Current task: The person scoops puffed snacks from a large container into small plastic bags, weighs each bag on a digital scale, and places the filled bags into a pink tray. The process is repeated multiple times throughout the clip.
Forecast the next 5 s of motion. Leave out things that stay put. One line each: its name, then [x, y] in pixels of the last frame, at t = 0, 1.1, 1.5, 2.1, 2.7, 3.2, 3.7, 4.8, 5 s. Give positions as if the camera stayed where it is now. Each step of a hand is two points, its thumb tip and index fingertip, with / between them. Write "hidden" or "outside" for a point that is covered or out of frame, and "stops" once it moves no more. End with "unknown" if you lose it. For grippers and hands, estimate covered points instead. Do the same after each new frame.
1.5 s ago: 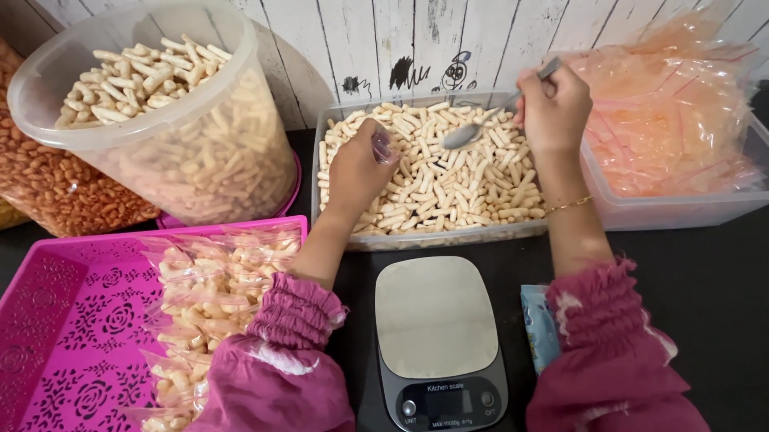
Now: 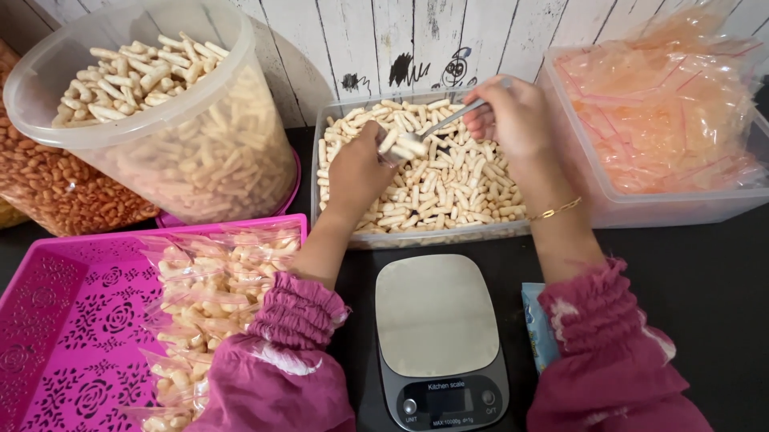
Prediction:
metal spoon: [442, 124] [437, 101] [430, 109] [480, 126] [462, 130] [440, 114] [435, 112] [462, 96] [449, 98]
small clear zip bag with puffed snacks: [389, 156] [387, 149] [385, 148] [378, 144] [378, 144] [381, 146] stops
left hand: [397, 158]/[383, 149] [420, 145]/[404, 127] [423, 143]/[402, 128] [398, 149]/[384, 139] [396, 155]/[385, 143] [400, 149]/[379, 143] [410, 150]/[387, 140] [403, 147]/[379, 138] [403, 149]/[378, 140]
right hand: [481, 91]/[468, 102] [479, 67]/[463, 81] [470, 74]/[454, 90] [502, 107]/[497, 116] [503, 114]/[490, 116] [486, 84]/[473, 93] [465, 86]/[452, 97] [495, 63]/[482, 79] [477, 72]/[466, 93]

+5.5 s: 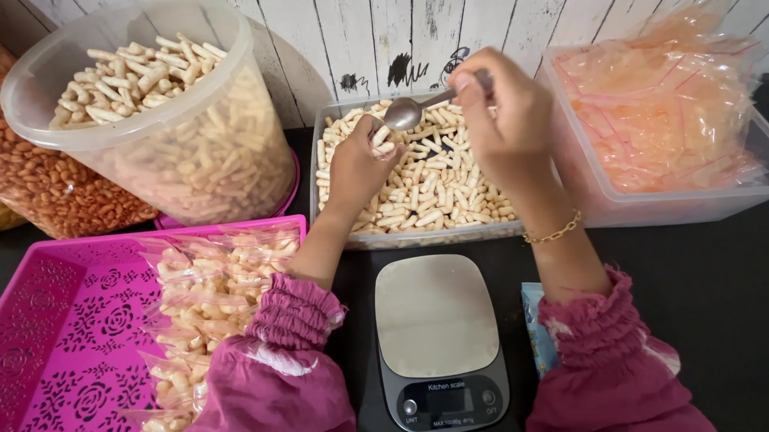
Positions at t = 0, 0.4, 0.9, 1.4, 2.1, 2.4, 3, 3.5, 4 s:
metal spoon: [437, 98] [431, 107] [430, 108] [443, 98] [438, 118] [440, 118] [493, 77] [484, 76] [448, 176]
small clear zip bag with puffed snacks: [384, 145] [383, 146] [386, 146] [386, 148] [392, 149] [390, 149] [383, 145] [388, 166] [389, 167]
left hand: [404, 145]/[383, 140] [412, 140]/[386, 140] [415, 143]/[396, 129] [421, 147]/[400, 138] [424, 158]/[395, 105] [427, 160]/[379, 88] [413, 142]/[392, 106] [389, 136]/[413, 113] [390, 135]/[408, 102]
right hand: [469, 75]/[454, 87] [462, 83]/[449, 96] [457, 87]/[442, 100] [480, 73]/[464, 89] [472, 82]/[452, 99] [473, 87]/[462, 97] [534, 46]/[518, 64] [544, 40]/[525, 53] [480, 144]/[484, 147]

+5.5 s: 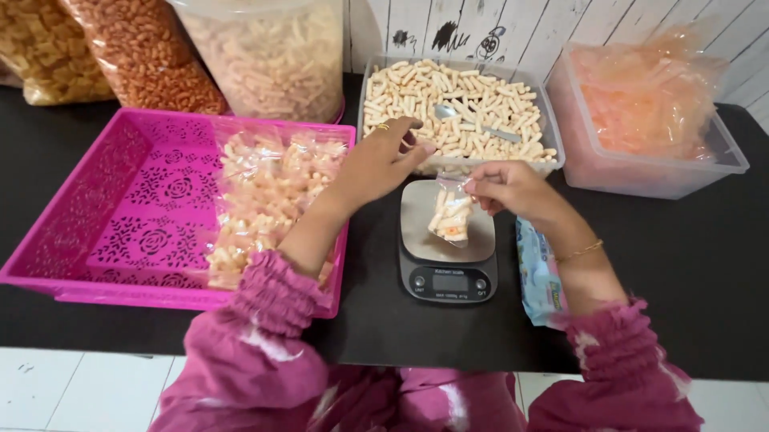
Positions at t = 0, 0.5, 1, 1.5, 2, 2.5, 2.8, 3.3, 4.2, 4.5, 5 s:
small clear zip bag with puffed snacks: [452, 214] [451, 216] [451, 216] [445, 203] [446, 201] [415, 171] [269, 109] [203, 156] [221, 159] [221, 162] [230, 153]
left hand: [430, 152]/[421, 129] [423, 172]/[427, 156] [417, 175]/[433, 160] [439, 200]/[433, 185] [448, 191]/[450, 178] [414, 153]/[421, 142] [201, 65]/[217, 67] [178, 157]/[192, 146] [224, 177]/[224, 166] [222, 180]/[224, 168] [192, 162]/[208, 150]
right hand: [470, 186]/[467, 189] [489, 170]/[490, 164] [467, 207]/[474, 178] [435, 233]/[434, 158] [469, 193]/[471, 189] [429, 156]/[430, 149] [291, 102]/[289, 83] [205, 140]/[197, 138] [216, 168]/[223, 150] [223, 148]/[234, 153] [227, 89]/[226, 72]

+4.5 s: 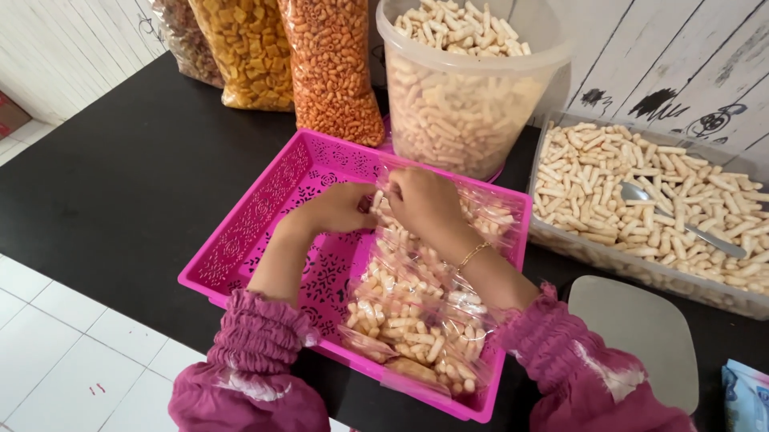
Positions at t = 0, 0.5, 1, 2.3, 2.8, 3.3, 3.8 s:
left hand: [380, 226]/[381, 211] [355, 200]/[370, 187] [361, 142]/[369, 138] outside outside outside outside
right hand: [391, 195]/[399, 201] [438, 154]/[439, 133] [656, 253]/[675, 202] outside outside outside outside

